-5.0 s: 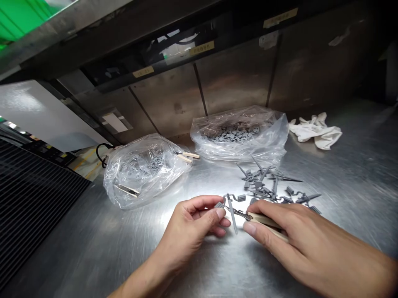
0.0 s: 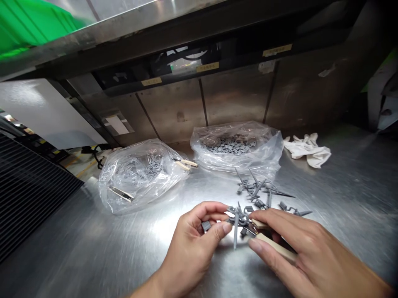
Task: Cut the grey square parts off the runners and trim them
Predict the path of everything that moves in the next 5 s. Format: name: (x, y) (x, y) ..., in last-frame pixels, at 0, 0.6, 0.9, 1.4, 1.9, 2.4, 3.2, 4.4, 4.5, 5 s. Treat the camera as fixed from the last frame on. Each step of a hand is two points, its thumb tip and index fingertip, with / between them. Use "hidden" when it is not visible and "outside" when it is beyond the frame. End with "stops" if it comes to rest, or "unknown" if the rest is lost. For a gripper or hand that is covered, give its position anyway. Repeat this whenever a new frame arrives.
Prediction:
cream-handled cutters: (264, 236) (266, 232) (290, 205) (298, 197) (297, 240) (280, 240) (274, 236) (315, 190) (321, 186) (330, 188)
grey plastic runner: (237, 222) (238, 216) (240, 211) hidden hidden hidden hidden hidden hidden hidden
grey plastic runner: hidden hidden (254, 228) (254, 228) (246, 214) (246, 217) (246, 222) hidden hidden hidden
grey plastic runner: hidden hidden hidden hidden hidden hidden hidden (280, 236) (283, 238) (271, 220)
left hand: (233, 222)/(229, 211) (233, 221)/(229, 205) (231, 221)/(229, 209) (230, 223)/(232, 222) (246, 219)/(245, 228) (241, 218)/(244, 229) (242, 221)/(246, 223) (271, 233)/(262, 224) (282, 237)/(274, 228) (273, 207)/(262, 210)
right hand: (257, 239)/(249, 219) (257, 237)/(257, 238) (272, 204)/(272, 207) (276, 197)/(282, 205) (285, 247)/(296, 255) (269, 254)/(270, 246) (262, 243)/(271, 245) (299, 187)/(300, 204) (304, 182)/(306, 201) (317, 187)/(318, 206)

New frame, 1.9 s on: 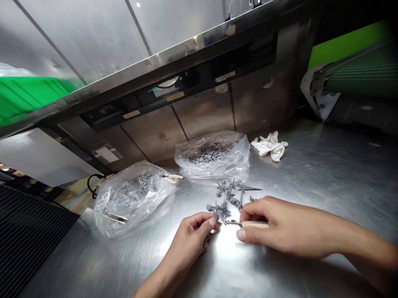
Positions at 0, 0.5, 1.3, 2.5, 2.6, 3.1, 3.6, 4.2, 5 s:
cream-handled cutters: (250, 224) (246, 229) (240, 227) (253, 183) (257, 180) (258, 181) (244, 216) (241, 216) (245, 204)
grey plastic runner: hidden hidden hidden (243, 225) (245, 226) (234, 213) (212, 206) (214, 212) hidden
left hand: (218, 217)/(221, 226) (213, 217)/(218, 226) (213, 219)/(221, 221) (233, 223)/(231, 218) (242, 225)/(241, 220) (232, 202)/(229, 207) (210, 207)/(210, 210) (213, 212)/(212, 213) (213, 214)/(210, 212)
right hand: (239, 231)/(252, 237) (236, 242)/(242, 236) (230, 233)/(240, 235) (239, 184)/(249, 196) (241, 180)/(252, 193) (246, 182)/(256, 195) (232, 222)/(246, 230) (229, 222)/(239, 224) (231, 207)/(243, 217)

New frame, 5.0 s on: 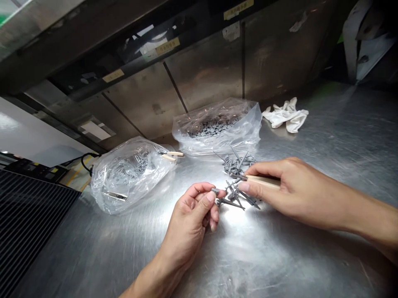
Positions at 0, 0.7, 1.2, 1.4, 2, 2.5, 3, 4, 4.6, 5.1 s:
cream-handled cutters: (257, 181) (271, 147) (268, 172) (258, 185) (253, 194) (254, 194) (254, 193) (265, 155) (273, 154) (263, 192)
grey plastic runner: hidden (244, 189) (229, 183) (224, 180) (225, 183) (224, 183) (224, 182) hidden hidden hidden
left hand: (218, 192)/(215, 190) (253, 184)/(244, 185) (224, 168)/(220, 182) (215, 174)/(209, 181) (221, 187)/(220, 185) (221, 188)/(219, 186) (221, 187)/(219, 185) (215, 183)/(217, 192) (255, 185)/(253, 187) (231, 188)/(222, 193)
right hand: (241, 184)/(254, 195) (256, 151)/(264, 159) (254, 178)/(269, 191) (244, 191)/(261, 205) (240, 205)/(252, 210) (242, 204)/(250, 205) (243, 205)/(249, 203) (250, 161)/(262, 178) (260, 155)/(264, 173) (251, 200)/(269, 209)

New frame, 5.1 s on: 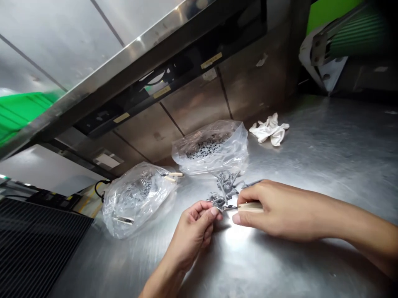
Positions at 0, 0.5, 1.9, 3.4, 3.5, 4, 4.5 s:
cream-handled cutters: (246, 208) (244, 212) (241, 220) (247, 185) (248, 183) (248, 185) (243, 204)
grey plastic runner: (219, 202) (220, 210) (220, 213) hidden hidden hidden hidden
left hand: (220, 206)/(216, 211) (218, 218)/(221, 221) (215, 224)/(217, 232) (223, 210)/(225, 209) (229, 207)/(227, 209) (223, 206)/(220, 213) (207, 202)/(205, 197)
right hand: (234, 216)/(254, 223) (234, 221)/(245, 224) (233, 225)/(234, 220) (237, 193)/(241, 191) (238, 192)/(244, 192) (239, 193)/(252, 196) (228, 210)/(247, 220)

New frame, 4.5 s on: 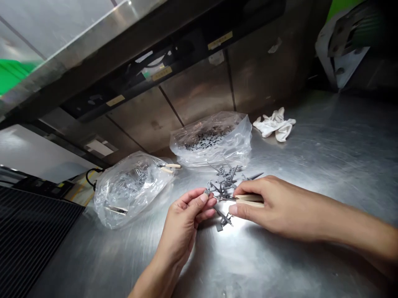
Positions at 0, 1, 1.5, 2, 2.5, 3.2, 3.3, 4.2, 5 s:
cream-handled cutters: (246, 199) (242, 202) (247, 184) (252, 197) (254, 190) (255, 181) (251, 190) (240, 197) (240, 197)
left hand: (207, 196)/(204, 191) (212, 199)/(209, 196) (207, 209)/(206, 202) (219, 224)/(221, 225) (204, 201)/(206, 191) (216, 183)/(215, 184) (214, 186)/(211, 187) (210, 192)/(207, 187) (210, 193)/(206, 189)
right hand: (230, 205)/(248, 216) (230, 206)/(252, 216) (230, 188)/(244, 197) (238, 206)/(254, 215) (242, 199)/(254, 202) (242, 189)/(264, 199) (236, 196)/(257, 208) (226, 199)/(242, 213) (227, 200)/(248, 211)

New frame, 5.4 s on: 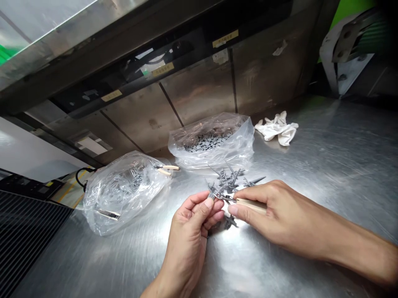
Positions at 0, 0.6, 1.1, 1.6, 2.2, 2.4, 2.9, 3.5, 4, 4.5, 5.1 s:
cream-handled cutters: (246, 204) (253, 187) (254, 185) (258, 177) (257, 182) (255, 184) (249, 202) (244, 205) (245, 206) (244, 207) (252, 190)
grey plastic runner: hidden hidden hidden hidden (196, 208) (196, 203) (210, 192) (219, 201) (222, 202) (226, 206) (232, 188)
small grey square part: hidden hidden hidden hidden hidden hidden (199, 185) (209, 197) (211, 197) (212, 199) (212, 201)
left hand: (213, 198)/(206, 194) (202, 210)/(204, 211) (206, 199)/(213, 171) (208, 196)/(211, 196) (201, 193)/(205, 198) (195, 197)/(197, 199) (200, 187)/(198, 180) (210, 198)/(203, 194) (211, 200)/(208, 196) (213, 202)/(209, 199) (210, 201)/(208, 199)
right hand: (231, 205)/(257, 222) (236, 188)/(255, 205) (238, 185)/(247, 193) (244, 180)/(260, 193) (243, 183)/(261, 196) (241, 188)/(257, 199) (233, 209)/(240, 219) (227, 209)/(241, 219) (228, 211)/(232, 210) (235, 212)/(231, 208) (236, 190)/(262, 200)

